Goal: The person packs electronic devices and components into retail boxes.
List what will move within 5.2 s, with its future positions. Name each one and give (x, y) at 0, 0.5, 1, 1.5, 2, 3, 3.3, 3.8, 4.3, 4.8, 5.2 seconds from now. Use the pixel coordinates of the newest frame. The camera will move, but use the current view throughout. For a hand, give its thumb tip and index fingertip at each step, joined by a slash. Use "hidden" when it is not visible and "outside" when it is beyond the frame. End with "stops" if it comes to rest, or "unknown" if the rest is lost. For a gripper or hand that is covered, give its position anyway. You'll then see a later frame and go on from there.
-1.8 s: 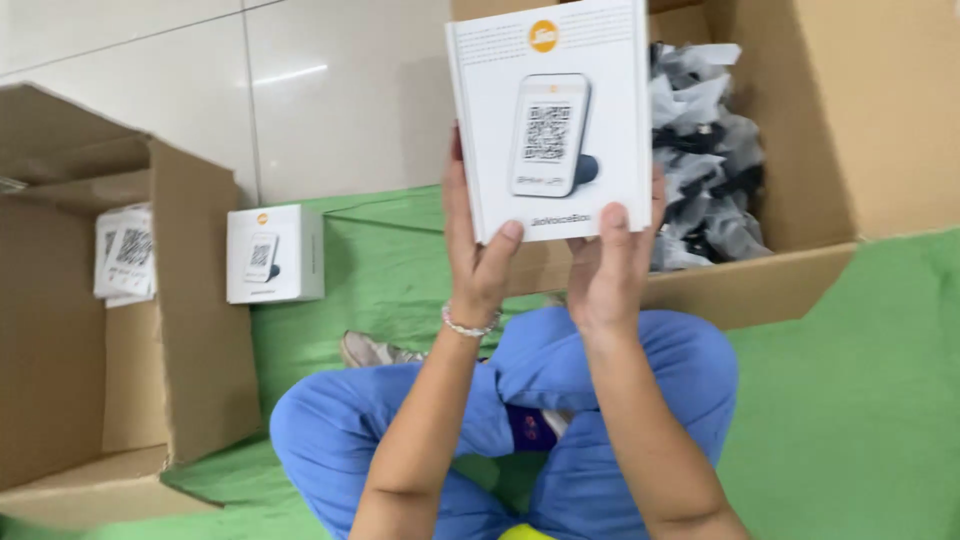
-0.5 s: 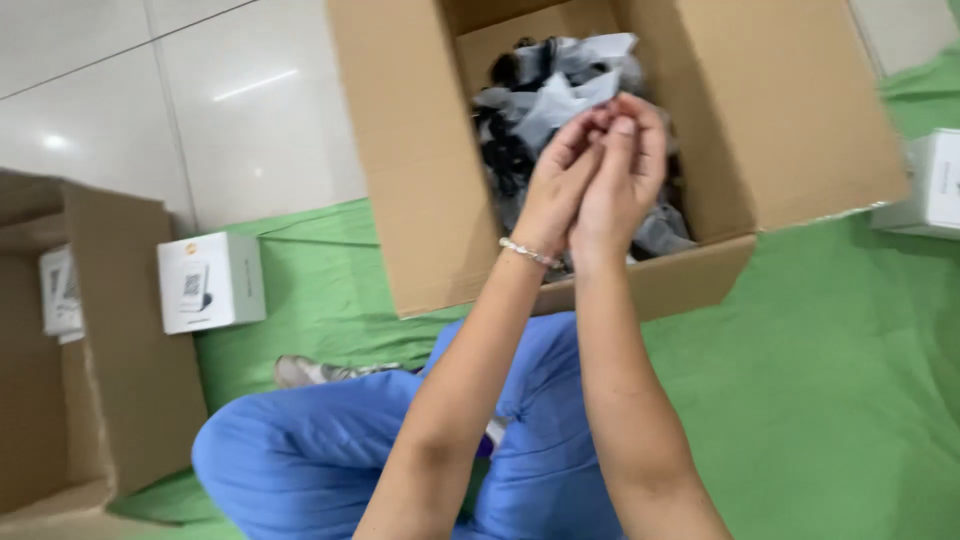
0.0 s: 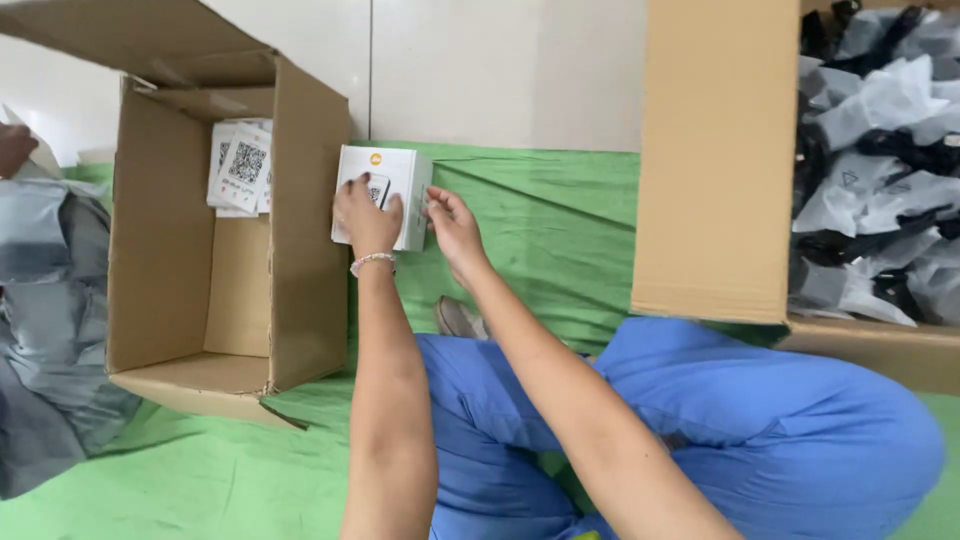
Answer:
white JioVoiceBox retail box: (382, 197) (485, 190) (532, 214) (527, 223) (535, 225) (556, 228) (549, 226) (554, 232) (547, 226) (544, 218) (548, 215)
white cardboard insert: hidden hidden hidden hidden hidden hidden hidden (523, 242) (523, 242) (548, 211) (555, 234)
left hand: (395, 198)/(364, 177) (459, 183)/(448, 199) (511, 198)/(527, 222) (499, 189)/(519, 200) (504, 284)/(519, 191) (548, 283)/(548, 265) (533, 260)/(529, 248) (513, 217)/(502, 208) (522, 202)/(517, 198) (538, 247)/(540, 187) (548, 238)/(546, 216)
right hand: (433, 199)/(426, 188) (507, 234)/(536, 192) (566, 271)/(550, 218) (551, 294)/(541, 264) (578, 262)/(578, 252) (561, 298)/(556, 288) (569, 311)/(565, 255) (566, 293)/(561, 242) (570, 296)/(557, 245) (553, 292)/(554, 241) (586, 242)/(595, 189)

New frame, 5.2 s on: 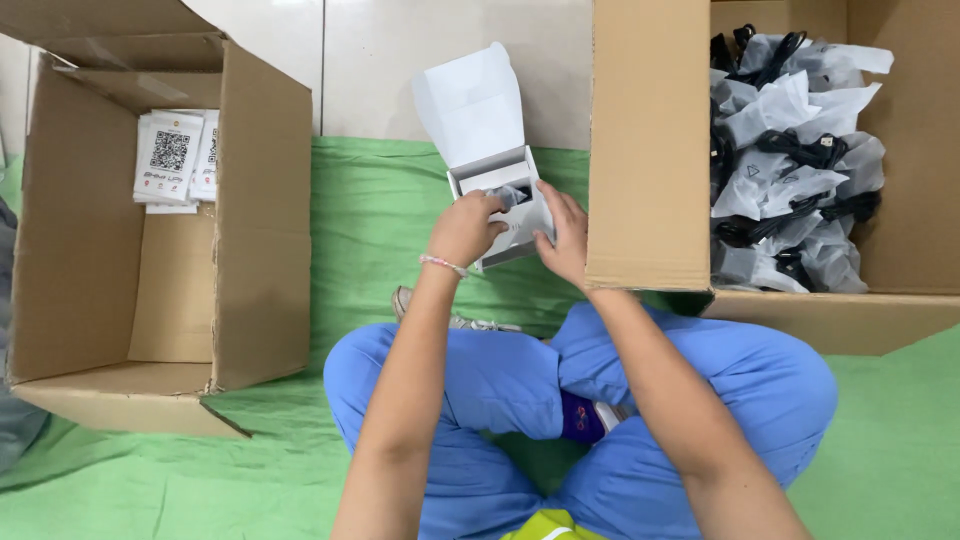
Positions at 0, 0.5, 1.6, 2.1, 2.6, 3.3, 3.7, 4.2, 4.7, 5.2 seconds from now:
white JioVoiceBox retail box: (501, 206) (502, 206) (511, 203) (511, 203) (511, 203) (511, 203) (511, 203) (511, 203) (521, 211) (517, 213)
white cardboard insert: (510, 220) (422, 208) (420, 210) (420, 210) (420, 210) (420, 210) (420, 210) (420, 210) (433, 209) (397, 176)
plastic-wrapped charger with black cable: (510, 195) (510, 195) (512, 197) (519, 202) (619, 142) (552, 187) (792, 143) hidden hidden hidden
left hand: (500, 231)/(497, 211) (392, 203)/(399, 208) (503, 211)/(499, 212) (506, 219)/(513, 186) (603, 163)/(600, 107) (512, 208)/(511, 195) (718, 156)/(725, 130) (678, 169)/(692, 141) (448, 252)/(390, 191) (406, 231)/(345, 169)
right hand: (537, 232)/(541, 179) (508, 244)/(495, 218) (523, 225)/(524, 186) (516, 223)/(520, 196) (624, 174)/(636, 128) (573, 203)/(572, 172) (758, 169)/(806, 130) (721, 180)/(719, 152) (520, 262)/(538, 268) (519, 233)/(514, 207)

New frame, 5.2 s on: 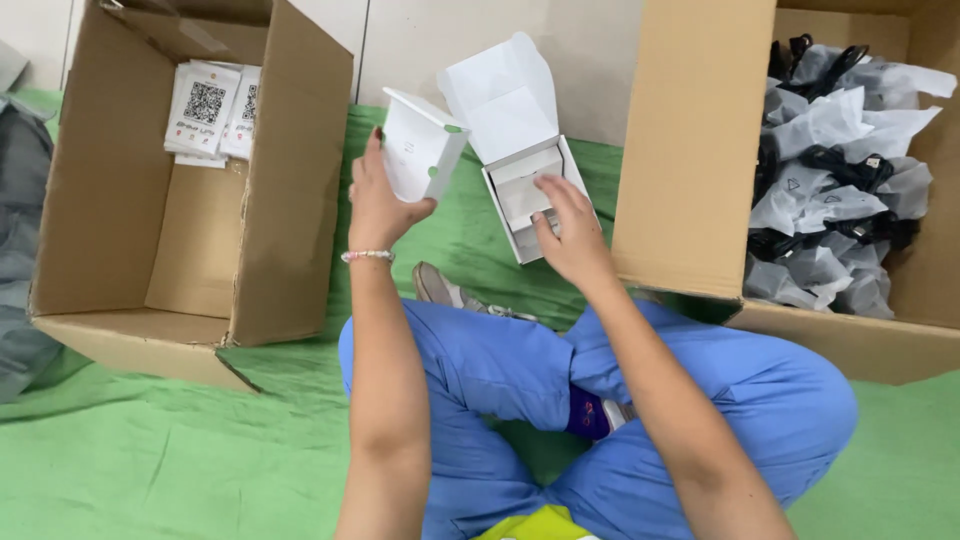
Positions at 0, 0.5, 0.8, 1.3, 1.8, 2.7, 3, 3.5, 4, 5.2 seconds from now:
white cardboard insert: (420, 147) (544, 184) (538, 185) (529, 180) (531, 180) (540, 178) (541, 180) (540, 178) (529, 185) hidden
left hand: (423, 204)/(369, 135) (525, 232)/(510, 157) (519, 235)/(507, 158) (506, 239)/(493, 160) (508, 234)/(484, 158) (515, 225)/(497, 147) (514, 224)/(504, 142) (513, 230)/(507, 135) (487, 170)/(443, 128) (485, 161)/(499, 158)
right hand: (538, 218)/(535, 190) (568, 207)/(583, 166) (583, 213)/(580, 170) (558, 220)/(536, 192) (573, 208)/(560, 181) (589, 195)/(584, 159) (588, 197)/(582, 163) (582, 202)/(577, 168) (561, 216)/(579, 158) (555, 221)/(577, 163)

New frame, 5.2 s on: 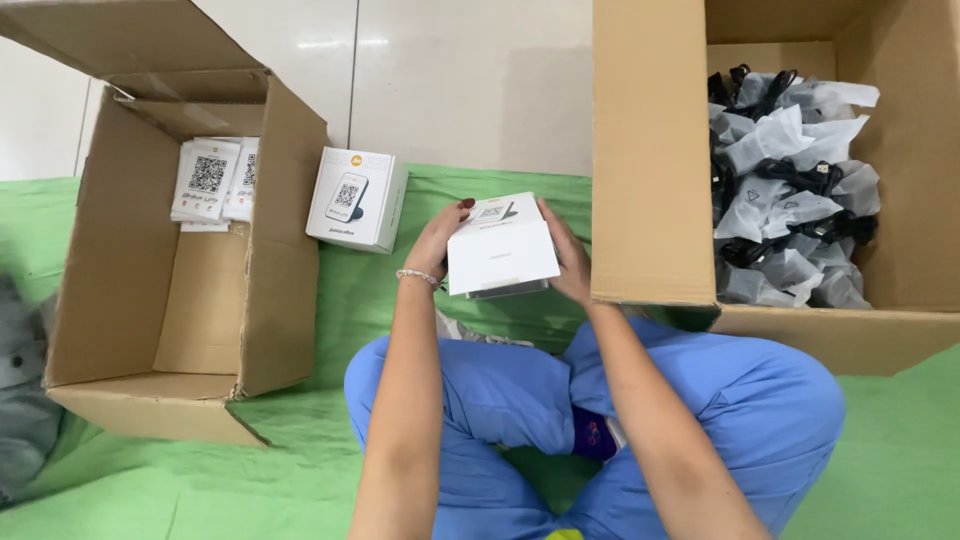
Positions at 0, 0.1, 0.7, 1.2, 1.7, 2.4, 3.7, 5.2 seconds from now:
left hand: (463, 209)/(477, 205) (463, 212)/(476, 207) (450, 204)/(471, 218) (456, 211)/(471, 215) (454, 212)/(468, 213) (465, 214)/(476, 231) (475, 214)/(447, 213) (493, 282)/(474, 218)
right hand: (532, 256)/(545, 203) (535, 251)/(545, 207) (544, 258)/(554, 211) (543, 262)/(544, 227) (544, 261)/(540, 231) (534, 268)/(539, 231) (560, 246)/(547, 231) (570, 267)/(558, 238)

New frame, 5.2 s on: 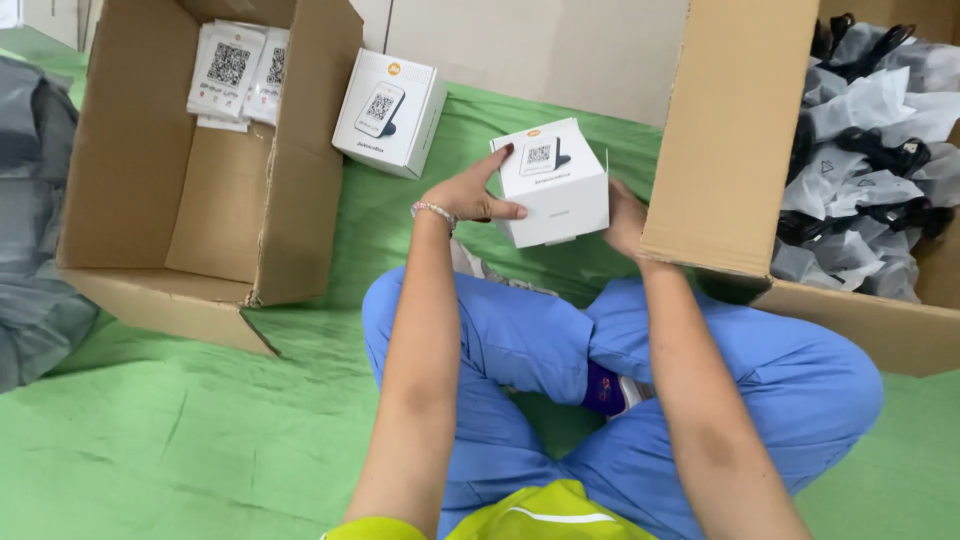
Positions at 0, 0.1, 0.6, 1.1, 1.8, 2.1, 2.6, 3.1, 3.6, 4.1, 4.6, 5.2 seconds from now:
white JioVoiceBox retail box: (549, 180) (553, 179) (534, 182) (529, 176) (526, 178) (526, 172) (554, 183) (551, 107) outside outside outside hidden
left hand: (523, 218)/(509, 146) (521, 230)/(508, 147) (525, 224)/(494, 136) (518, 240)/(509, 221) (513, 241)/(501, 218) (508, 237)/(490, 192) (534, 193)/(506, 141) (468, 139)/(458, 106) outside outside outside (466, 160)/(455, 127)
right hand: (603, 213)/(596, 180) (619, 214)/(611, 177) (561, 210)/(595, 176) (553, 217)/(556, 215) (551, 214)/(561, 225) (546, 216)/(571, 177) (580, 191)/(603, 155) (549, 204)/(568, 168) outside outside outside (481, 164)/(470, 147)

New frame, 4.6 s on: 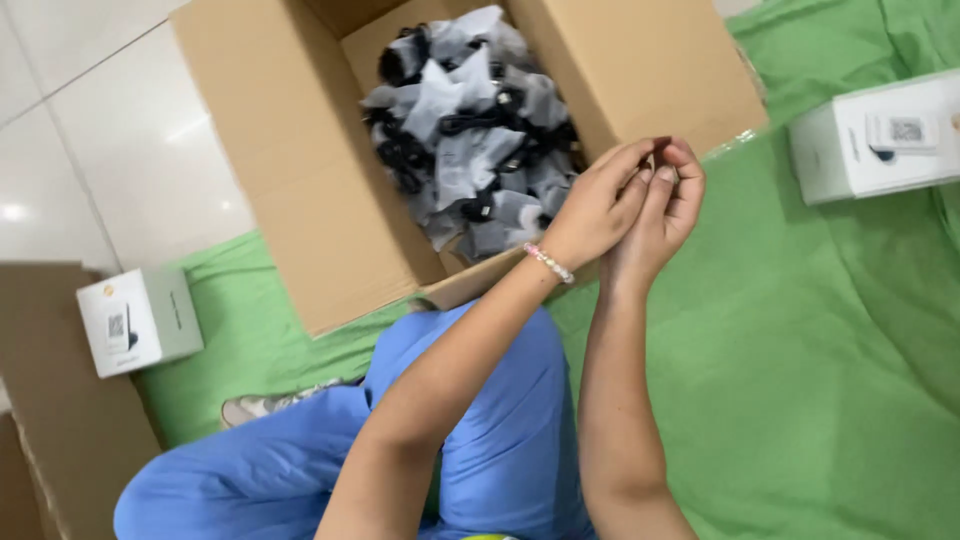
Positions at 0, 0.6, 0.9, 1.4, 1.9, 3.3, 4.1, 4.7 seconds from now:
white JioVoiceBox retail box: (138, 320) (138, 320) (201, 330) (295, 297) (329, 297) (335, 307) (322, 335) (356, 306)
white cardboard insert: hidden hidden hidden hidden hidden (328, 299) (298, 308) (277, 327)
left hand: (645, 174)/(654, 140) (189, 304)/(157, 287) (184, 353)/(165, 367) (273, 316)/(272, 309) (338, 319)/(284, 293) (346, 327)/(309, 286) (323, 357)/(268, 295) (338, 339)/(270, 331)
right hand: (669, 166)/(669, 148) (203, 298)/(193, 288) (247, 341)/(257, 330) (319, 287)/(347, 271) (394, 300)/(401, 320) (386, 354)/(374, 351) (383, 344)/(366, 331) (337, 326)/(354, 289)

